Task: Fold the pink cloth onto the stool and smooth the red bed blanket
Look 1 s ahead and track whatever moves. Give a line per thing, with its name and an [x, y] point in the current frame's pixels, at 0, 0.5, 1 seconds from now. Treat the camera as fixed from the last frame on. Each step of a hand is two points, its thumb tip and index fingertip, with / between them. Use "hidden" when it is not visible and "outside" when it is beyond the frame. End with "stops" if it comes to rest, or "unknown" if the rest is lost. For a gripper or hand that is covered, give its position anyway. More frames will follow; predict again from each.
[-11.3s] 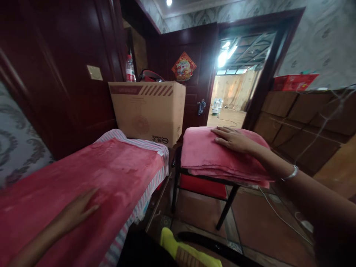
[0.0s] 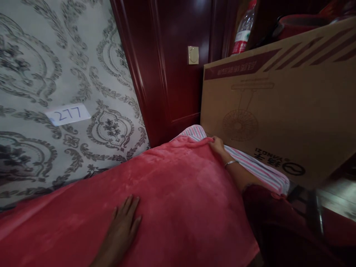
left hand: [137, 215]/[138, 200] [139, 221]/[141, 203] [138, 225]/[141, 206]
right hand: [210, 144]/[210, 143] [197, 139]/[202, 143] [195, 133]/[195, 134]

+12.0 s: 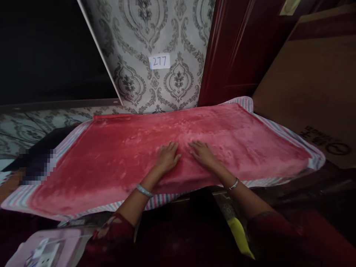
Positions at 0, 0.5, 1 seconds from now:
left hand: [179, 156]/[177, 145] [188, 158]/[183, 147] [185, 156]/[182, 146]
right hand: [191, 152]/[189, 144] [201, 152]/[200, 143] [257, 141]/[259, 137]

